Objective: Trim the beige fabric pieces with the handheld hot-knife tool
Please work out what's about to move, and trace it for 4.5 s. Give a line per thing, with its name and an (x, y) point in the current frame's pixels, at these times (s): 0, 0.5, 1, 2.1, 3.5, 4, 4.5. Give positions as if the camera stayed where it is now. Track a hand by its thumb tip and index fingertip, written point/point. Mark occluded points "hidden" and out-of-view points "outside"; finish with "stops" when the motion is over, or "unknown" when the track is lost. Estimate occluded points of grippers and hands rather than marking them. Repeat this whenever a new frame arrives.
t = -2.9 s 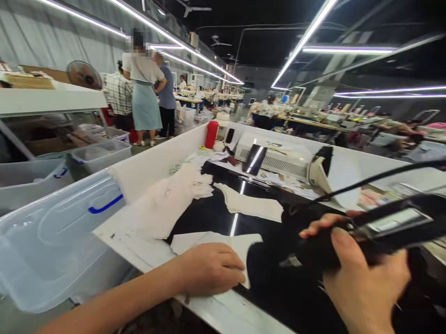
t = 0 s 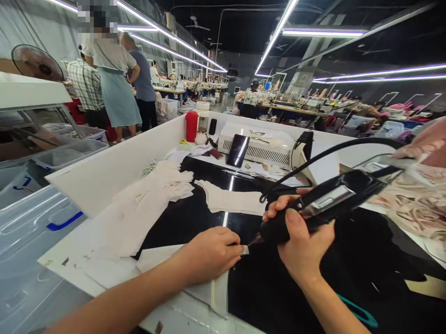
beige fabric piece: (195, 271) (194, 269) (194, 268) (196, 268) hidden hidden (208, 266)

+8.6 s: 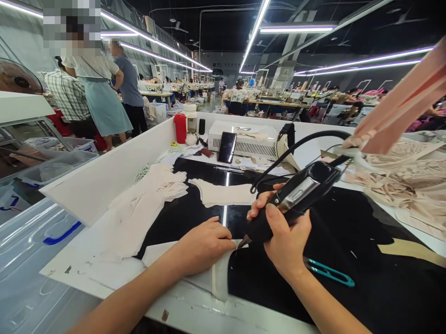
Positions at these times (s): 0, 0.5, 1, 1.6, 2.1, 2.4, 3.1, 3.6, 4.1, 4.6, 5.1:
black handheld hot-knife tool: (294, 197) (294, 196) (303, 200) (307, 210) (329, 230) (330, 233) (332, 241) (314, 210) (308, 211) (291, 205) (300, 212)
beige fabric piece: (200, 260) (199, 261) (200, 261) (197, 260) (199, 250) (199, 251) (198, 251) (198, 251) (199, 250) (199, 250) (203, 254)
left hand: (225, 247)/(234, 252) (225, 247)/(234, 252) (225, 247)/(233, 252) (209, 255)/(222, 254) (212, 249)/(223, 255) (209, 256)/(218, 264) (239, 313)/(240, 263) (234, 319)/(239, 265) (237, 318)/(240, 265) (236, 319)/(239, 265) (232, 310)/(237, 265)
right hand: (263, 202)/(275, 191) (264, 200)/(276, 191) (269, 202)/(283, 192) (271, 211)/(287, 201) (280, 225)/(302, 215) (279, 230)/(304, 218) (277, 238)/(303, 223) (273, 213)/(290, 202) (265, 215)/(282, 204) (257, 208)/(273, 198) (257, 217)/(276, 208)

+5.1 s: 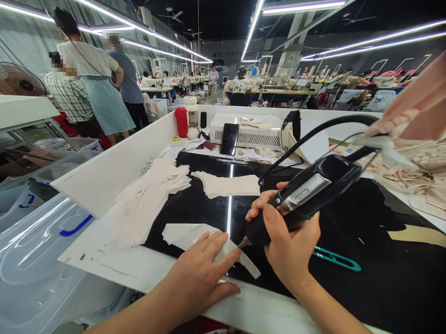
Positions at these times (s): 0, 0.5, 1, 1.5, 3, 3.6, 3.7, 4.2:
black handheld hot-knife tool: (303, 197) (307, 197) (295, 194) (284, 191) (327, 210) (329, 208) (331, 208) (333, 211)
beige fabric piece: (208, 242) (207, 244) (208, 245) (208, 245) (222, 246) (208, 249) (208, 246) (211, 246)
left hand: (237, 293)/(241, 252) (234, 303)/(238, 259) (233, 308)/(237, 260) (234, 309)/(237, 261) (221, 257)/(221, 243) (243, 272)/(248, 272) (239, 268)/(246, 267) (240, 267)/(244, 260)
right hand: (259, 203)/(279, 194) (262, 205)/(280, 193) (255, 202)/(272, 190) (247, 198)/(264, 185) (283, 215)/(295, 198) (282, 216)/(295, 199) (282, 217)/(296, 200) (285, 218)/(296, 200)

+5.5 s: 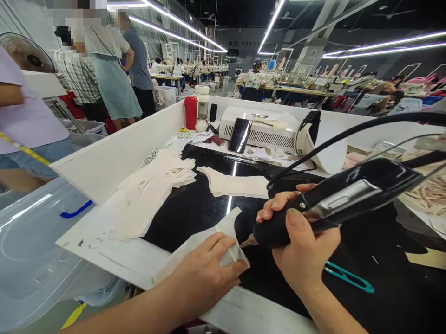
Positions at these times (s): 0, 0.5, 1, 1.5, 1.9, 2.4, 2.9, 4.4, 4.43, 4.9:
black handheld hot-knife tool: (333, 202) (350, 217) (349, 215) (333, 207) (321, 202) (330, 209) (330, 205) (303, 184) (304, 185) (364, 175)
beige fabric piece: (211, 244) (221, 251) (227, 254) (228, 252) (229, 255) (220, 273) (220, 269) (219, 270) (219, 270) (213, 269)
left hand: (240, 274)/(248, 263) (250, 291)/(247, 269) (235, 275)/(242, 263) (238, 275)/(243, 261) (244, 284)/(243, 263) (236, 254)/(238, 249) (223, 257)/(232, 250) (222, 255)/(234, 247) (222, 255)/(234, 247) (223, 236)/(223, 241)
right hand: (282, 204)/(300, 191) (289, 219)/(304, 201) (290, 217)/(305, 199) (280, 207)/(298, 194) (274, 202)/(293, 189) (278, 210)/(296, 195) (272, 209)/(293, 196) (259, 188)/(278, 180) (260, 188)/(278, 181) (321, 196)/(356, 179)

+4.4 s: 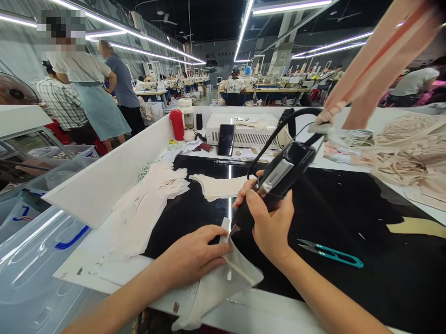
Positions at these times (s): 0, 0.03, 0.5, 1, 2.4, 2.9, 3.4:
black handheld hot-knife tool: (277, 179) (278, 180) (326, 164) outside outside hidden hidden
beige fabric piece: (223, 275) (223, 275) (217, 275) (238, 277) (227, 190) (224, 187) (226, 186)
left hand: (224, 259)/(235, 249) (224, 259)/(234, 249) (223, 240)/(224, 245) (244, 241)/(244, 247) (206, 185)/(206, 176) (215, 192)/(216, 189) (165, 185)/(163, 183)
right hand: (244, 188)/(260, 179) (245, 188)/(260, 179) (298, 187)/(323, 167) (236, 227)/(222, 255) (242, 180)/(238, 176) (235, 187)/(232, 187) (229, 194)/(227, 191)

